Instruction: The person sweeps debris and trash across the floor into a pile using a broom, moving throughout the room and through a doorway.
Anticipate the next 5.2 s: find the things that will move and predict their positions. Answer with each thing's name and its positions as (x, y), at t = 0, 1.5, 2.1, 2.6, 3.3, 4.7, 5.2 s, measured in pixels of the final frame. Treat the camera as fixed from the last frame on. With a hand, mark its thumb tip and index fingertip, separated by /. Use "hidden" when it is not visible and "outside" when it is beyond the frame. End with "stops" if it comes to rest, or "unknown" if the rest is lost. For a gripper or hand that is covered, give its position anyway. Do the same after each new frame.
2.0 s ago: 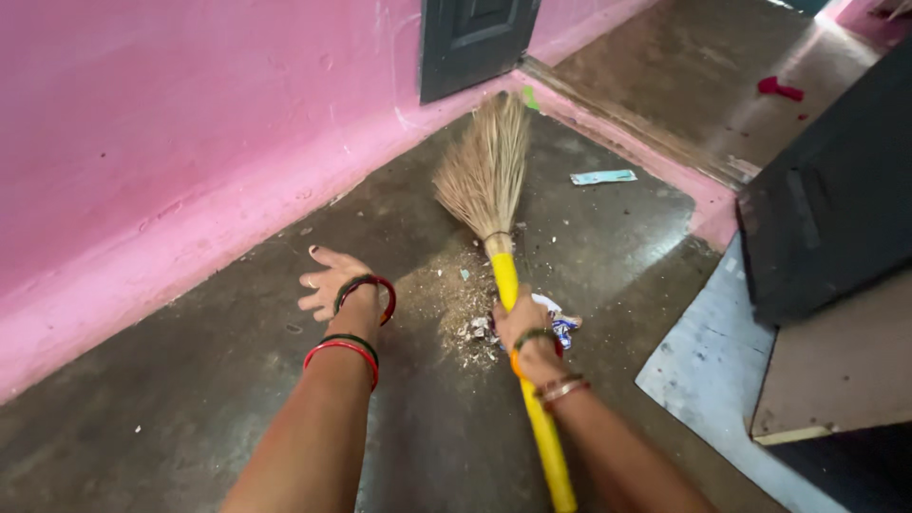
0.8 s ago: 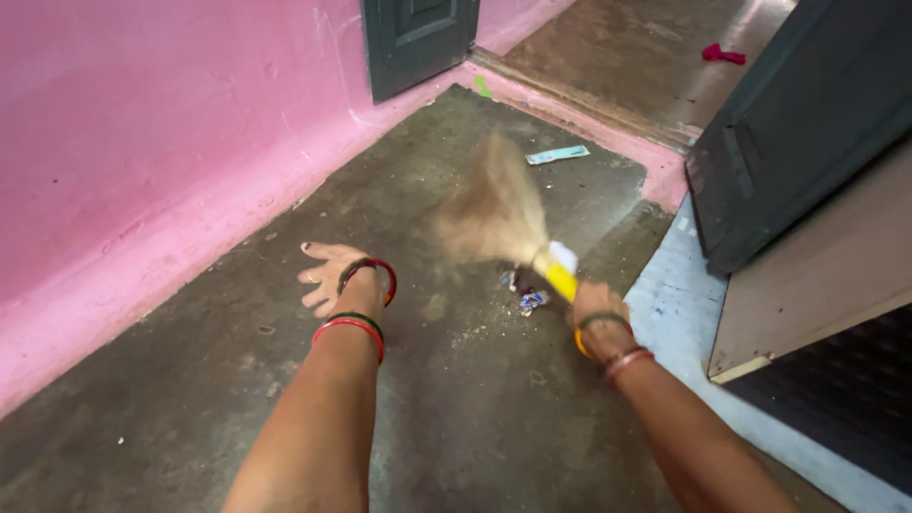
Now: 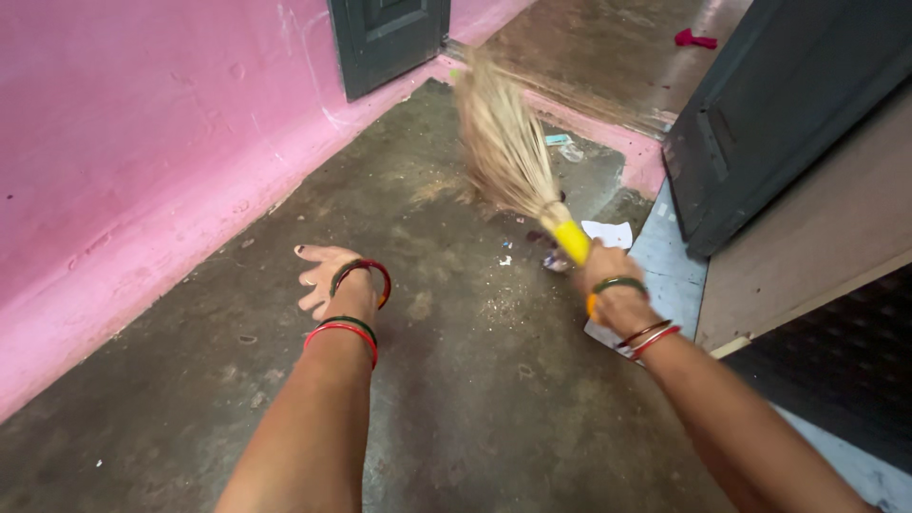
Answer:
straw broom with yellow handle: (567, 234) (632, 223) (528, 294) (589, 261) (546, 275) (623, 231) (597, 197)
white paper scrap: (608, 234) (609, 230) (604, 220) (594, 187) (579, 137) hidden (610, 120)
dark purple cloth scrap: (544, 239) (555, 221) (529, 186) (512, 163) (525, 133) stops
blue and white candy wrapper: (557, 262) (597, 235) (503, 159) (444, 110) (451, 82) stops
pile of dust and crumbs: (463, 197) (498, 178) stops
left hand: (297, 251)/(306, 284) (380, 236)/(381, 267) (402, 235)/(395, 262) (398, 238)/(394, 265) (398, 239)/(396, 271) (429, 244)/(469, 252) (547, 208)/(533, 230)
right hand: (587, 271)/(598, 262) (640, 264)/(666, 249) (509, 299)/(500, 319) (581, 269)/(574, 289) (536, 282)/(523, 306) (620, 245)/(613, 266) (557, 209)/(552, 220)

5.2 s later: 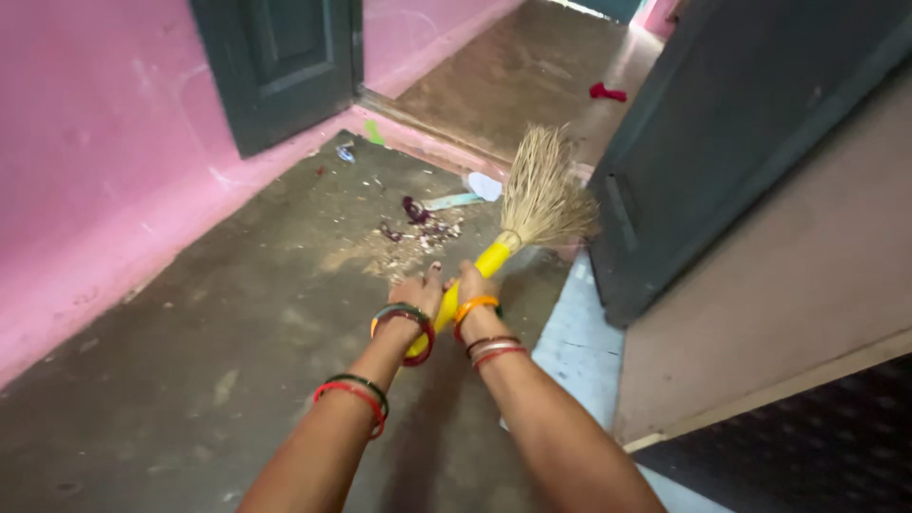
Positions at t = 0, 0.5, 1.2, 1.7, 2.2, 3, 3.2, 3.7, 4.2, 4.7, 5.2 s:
straw broom with yellow handle: (499, 252) (536, 255) (523, 180) (566, 131) (537, 248) (525, 225) (566, 202) (605, 241) (583, 235) (603, 237) (565, 294)
dark green door leaf: (720, 143) (769, 91) (745, 65) (676, 1) stops
left hand: (438, 266)/(430, 287) (557, 286)/(553, 294) (576, 231)/(561, 232) (568, 282)/(548, 217) (502, 223)/(495, 209) (472, 178)/(421, 213) (537, 152)/(489, 125) (503, 179)/(472, 165) (482, 194)/(461, 185) (471, 194)/(454, 187) (468, 183)/(453, 181)
right hand: (464, 261)/(460, 273) (645, 221)/(673, 215) (646, 186)/(650, 192) (550, 200)/(571, 180) (555, 301)/(559, 294) (556, 282)/(560, 275) (554, 258)/(561, 256) (585, 284)/(588, 284) (576, 256)/(586, 259) (581, 287)/(586, 290) (529, 315)/(526, 318)

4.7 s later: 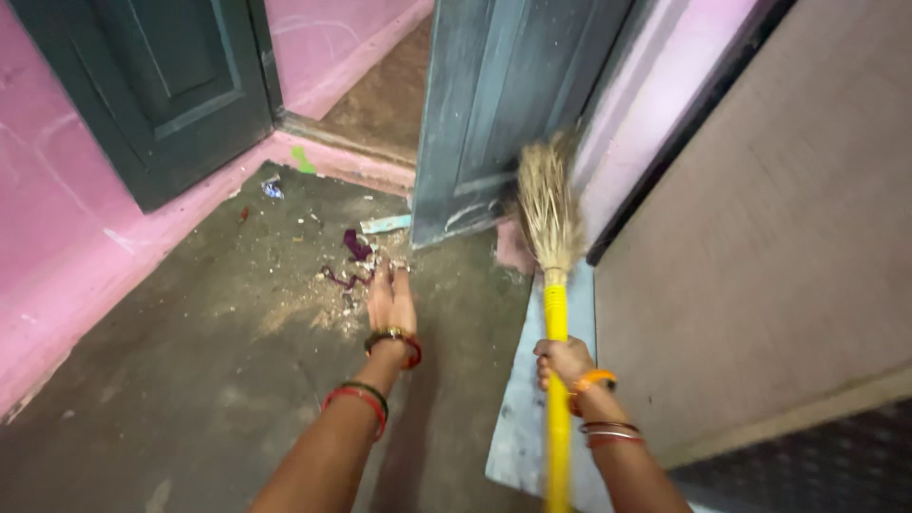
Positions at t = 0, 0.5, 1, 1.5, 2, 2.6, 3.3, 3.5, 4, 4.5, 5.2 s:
straw broom with yellow handle: (556, 294) (525, 357) (470, 319) (392, 305) (339, 266) (362, 261) (430, 255) (468, 259) (514, 293) (502, 273) (400, 314)
dark green door leaf: (499, 111) (499, 111) (499, 111) (499, 111) (527, 48) (548, 61) (514, 252) stops
left hand: (400, 270)/(385, 261) (393, 259)/(382, 254) (438, 286)/(416, 292) (415, 302)/(407, 300) (356, 254)/(351, 254) (382, 248)/(369, 242) (444, 226)/(434, 232) (442, 232)/(422, 238) (374, 273)/(384, 280) (349, 279)/(357, 298) (124, 318)/(133, 341)
right hand: (539, 351)/(544, 354) (488, 386)/(485, 389) (442, 364)/(447, 369) (358, 370)/(379, 350) (458, 177)/(449, 160) (468, 187)/(463, 163) (441, 327)/(457, 310) (473, 328)/(487, 315) (498, 320)/(497, 333) (494, 327)/(505, 331) (412, 368)/(434, 351)

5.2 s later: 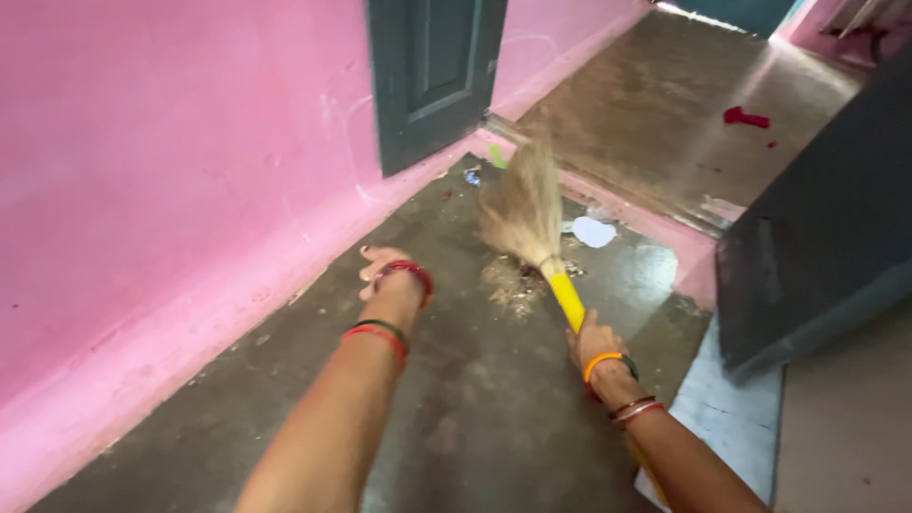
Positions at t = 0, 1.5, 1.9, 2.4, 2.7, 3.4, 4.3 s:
straw broom with yellow handle: (560, 282) (463, 234) (463, 226) (476, 231) (471, 226) (467, 244) (454, 160)
dark green door leaf: (432, 77) (432, 77) (433, 3) (430, 6) (428, 5) (453, 23) (528, 41)
left hand: (369, 247)/(365, 267) (391, 181)/(374, 190) (388, 106)/(353, 94) (396, 71)/(352, 63) (399, 69)/(365, 53) (453, 98)/(428, 62) (527, 128)/(558, 86)
right hand: (567, 332)/(588, 321) (493, 260)/(499, 246) (502, 242)/(506, 222) (509, 244)/(514, 225) (501, 241)/(508, 223) (476, 263)/(495, 259) (460, 265)/(470, 251)

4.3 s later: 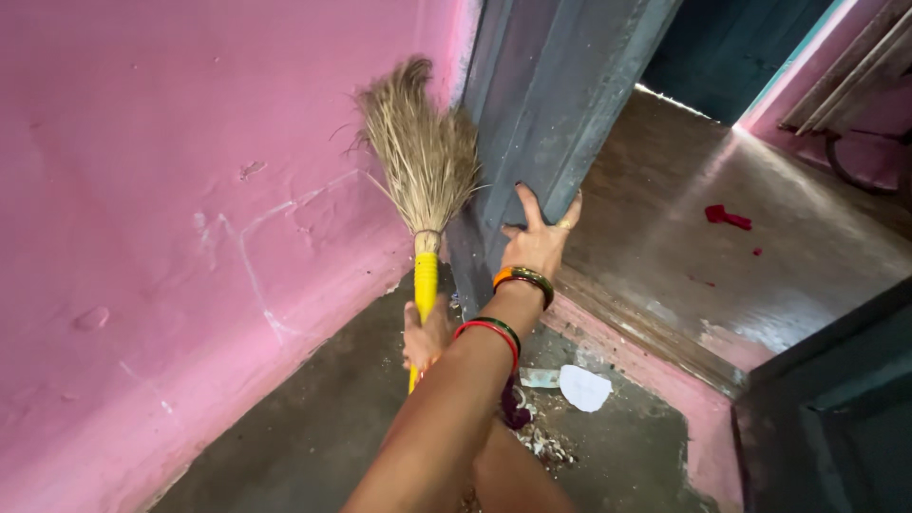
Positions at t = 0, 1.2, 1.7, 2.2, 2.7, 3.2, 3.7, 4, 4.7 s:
straw broom with yellow handle: (426, 262) (509, 415) (562, 341) (467, 301) (447, 315) (445, 346) (539, 380) (480, 509) (560, 475)
dark green door leaf: (549, 135) (457, 107) (416, 98) (371, 99) (328, 130) (330, 139) (339, 180) stops
blue and white candy wrapper: (441, 276) (441, 276) (488, 282) (538, 288) (552, 314) stops
green wrapper: hidden hidden hidden hidden (508, 289) (528, 305) stops
pile of dust and crumbs: (542, 446) (542, 446) (542, 446) (542, 446) (542, 446) (542, 446) (542, 446) (542, 446) (515, 505)
left hand: (533, 242)/(579, 192) (464, 172)/(430, 172) (363, 216)/(370, 150) (329, 260)/(334, 211) (325, 326)/(339, 278) (326, 326)/(336, 277) (382, 353)/(369, 311) (395, 324)/(357, 301) (416, 305)/(387, 299)
right hand: (432, 415)/(444, 389) (556, 460)/(545, 415) (580, 410)/(594, 359) (448, 360)/(470, 326) (430, 356)/(440, 351) (433, 422)/(461, 386) (534, 444)/(558, 425) outside outside/(571, 508)

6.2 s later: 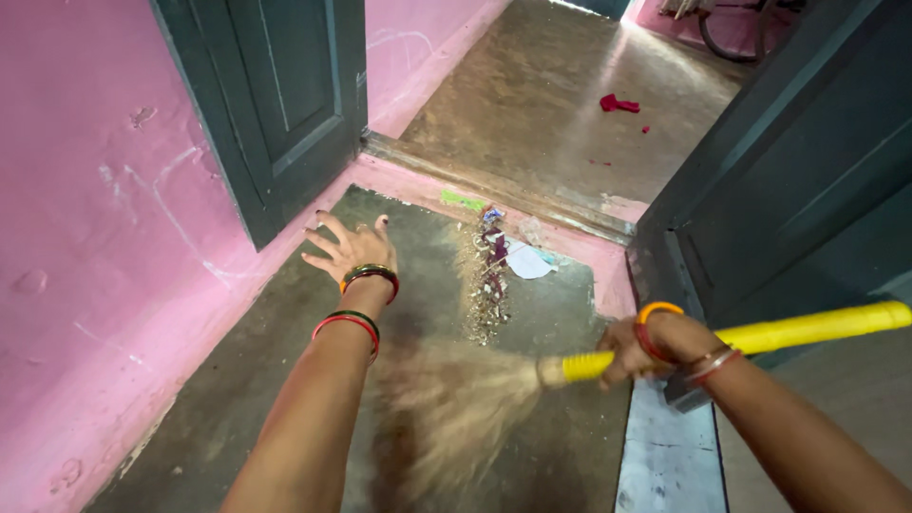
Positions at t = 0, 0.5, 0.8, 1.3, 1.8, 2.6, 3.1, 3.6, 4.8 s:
straw broom with yellow handle: (573, 368) (519, 271) (511, 270) (471, 259) (403, 335) (515, 233) (509, 287) (527, 318) (546, 231)
white paper scrap: (527, 261) (522, 256) (495, 271) (495, 271) (495, 271) (495, 271) (495, 271) (495, 271) hidden
dark purple cloth scrap: (496, 251) (506, 227) (478, 242) (478, 242) (478, 242) (478, 242) (478, 242) (478, 242) hidden
green wrapper: (462, 201) (462, 201) (462, 201) (462, 201) (462, 201) hidden hidden (443, 191) hidden
pile of dust and crumbs: (482, 285) (482, 297) (490, 310) (505, 241) (494, 269) (480, 305) (468, 326) (478, 254) (517, 235)
left hand: (379, 217)/(359, 230) (389, 220)/(366, 222) (370, 227)/(346, 231) (376, 245)/(335, 237) (360, 254)/(326, 217) (345, 266)/(312, 244) (418, 249)/(387, 227) (419, 266)/(388, 229) (419, 297)/(395, 259)
right hand: (602, 383)/(614, 374) (525, 302)/(545, 304) (519, 294)/(533, 289) (465, 289)/(485, 287) (423, 358)/(438, 343) (512, 254)/(524, 243) (524, 314)/(537, 315) (556, 345)/(560, 340) (541, 256)/(561, 252)

